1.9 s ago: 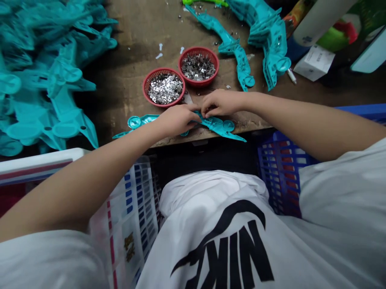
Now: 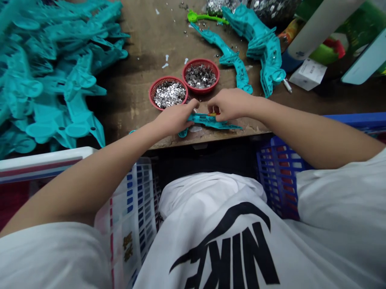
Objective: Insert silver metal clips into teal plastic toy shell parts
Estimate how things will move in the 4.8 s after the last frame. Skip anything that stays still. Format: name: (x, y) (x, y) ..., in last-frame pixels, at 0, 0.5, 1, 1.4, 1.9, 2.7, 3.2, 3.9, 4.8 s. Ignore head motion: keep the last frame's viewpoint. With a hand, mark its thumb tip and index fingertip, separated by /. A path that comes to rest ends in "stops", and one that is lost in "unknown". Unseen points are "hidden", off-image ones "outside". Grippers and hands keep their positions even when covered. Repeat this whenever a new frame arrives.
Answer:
teal plastic toy shell: (189, 120) (189, 121) (189, 121) (190, 118) (190, 120) (189, 120) (189, 119) (189, 121) (230, 54)
small red and yellow screwdriver: (210, 115) (211, 118) (211, 119) (212, 107) (214, 93) stops
left hand: (189, 122)/(196, 109) (190, 121)/(194, 120) (190, 121)/(193, 120) (189, 121)/(199, 117) (189, 122)/(198, 121) (190, 123)/(194, 121) (189, 123)/(196, 119) (190, 124)/(194, 122) (38, 60)/outside
right hand: (216, 117)/(210, 113) (215, 121)/(211, 119) (214, 119)/(211, 118) (209, 112)/(205, 111) (208, 123)/(207, 121) (208, 126)/(207, 122) unknown

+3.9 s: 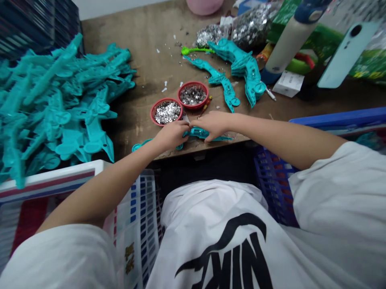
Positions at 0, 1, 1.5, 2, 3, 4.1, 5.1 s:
teal plastic toy shell: (186, 133) (218, 75) (217, 75) (218, 72) stops
teal plastic toy shell: hidden (24, 79) (40, 64) (63, 44) (203, 126) (189, 132) (189, 131)
left hand: (187, 136)/(191, 134) (71, 99)/(45, 84) unknown
right hand: (205, 140)/(190, 127) (221, 94)/(225, 78) (218, 99)/(222, 80) (197, 97)/(189, 85) (205, 123)/(210, 131) (201, 99)/(201, 98) (201, 97)/(201, 97)

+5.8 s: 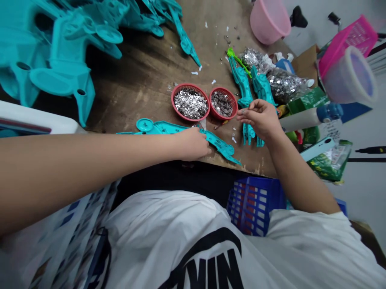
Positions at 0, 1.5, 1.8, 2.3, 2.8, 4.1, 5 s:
left hand: (198, 152)/(201, 155) (190, 109)/(184, 102) (186, 121)/(181, 103) (196, 114)/(185, 104) (195, 109)/(185, 105) (184, 101)/(184, 101) (203, 131)/(205, 131)
right hand: (236, 113)/(247, 108) (215, 141)/(218, 137) (211, 140)/(217, 135) (211, 140)/(215, 140) (210, 139)/(211, 139) (214, 141)/(209, 139) (214, 130)/(208, 120)

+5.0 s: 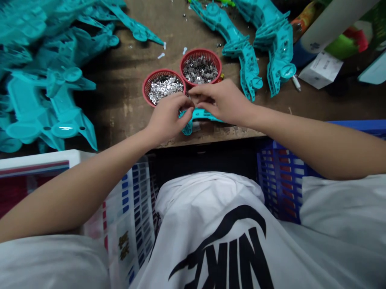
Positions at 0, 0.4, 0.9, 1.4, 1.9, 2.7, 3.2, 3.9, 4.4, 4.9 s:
teal plastic toy shell: (188, 117) (183, 124) (182, 124) (181, 123) (183, 127) (184, 124) stops
small red and yellow screwdriver: (214, 88) (214, 88) (214, 88) (214, 88) (212, 91) (210, 95) (206, 108) (205, 119) stops
left hand: (190, 112)/(193, 110) (192, 132)/(195, 135) (192, 130)/(194, 133) (191, 130)/(195, 132) (189, 128)/(200, 126) (187, 124)/(196, 125) (188, 126)/(189, 126) (187, 125)/(190, 122) (190, 124)/(190, 125) (188, 124)/(193, 121)
right hand: (195, 105)/(186, 97) (206, 114)/(206, 114) (204, 127)/(201, 130) (205, 127)/(201, 130) unknown

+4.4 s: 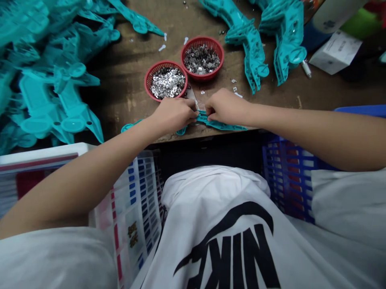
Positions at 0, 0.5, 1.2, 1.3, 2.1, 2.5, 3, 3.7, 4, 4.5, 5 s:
teal plastic toy shell: (187, 117) (188, 117) (187, 120) (187, 119) (188, 119) (189, 120) (188, 121) (195, 55) outside (245, 27) (242, 28)
small red and yellow screwdriver: (207, 111) (211, 109) (217, 97) (218, 95) (221, 89) stops
left hand: (193, 118)/(193, 119) (191, 117)/(196, 114) (191, 118)/(198, 116) (192, 117)/(200, 117) (194, 121)/(201, 117) (195, 119)/(196, 119) (195, 119)/(196, 117) (198, 113)/(207, 113) (207, 124)/(206, 127) (205, 124)/(205, 124) (206, 127)/(203, 127)
right hand: (209, 116)/(207, 118) (214, 118)/(208, 117) (215, 102)/(211, 101) (216, 97)/(212, 97) (221, 114)/(211, 120) (221, 112)/(210, 120) (213, 119)/(199, 102) (235, 92)/(216, 59) (260, 32)/outside (246, 60)/(265, 26) (241, 74)/(258, 30)

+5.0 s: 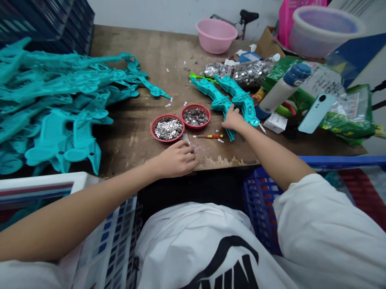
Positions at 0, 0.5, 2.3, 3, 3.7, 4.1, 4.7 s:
teal plastic toy shell: hidden hidden (190, 147) (181, 152) stops
left hand: (196, 163)/(193, 163) (162, 119)/(167, 105) (175, 167)/(193, 165) (181, 174)/(195, 162) (170, 132)/(172, 133) (168, 126)/(169, 129) (169, 127)/(172, 126)
right hand: (222, 126)/(231, 105) (220, 117)/(236, 94) unknown

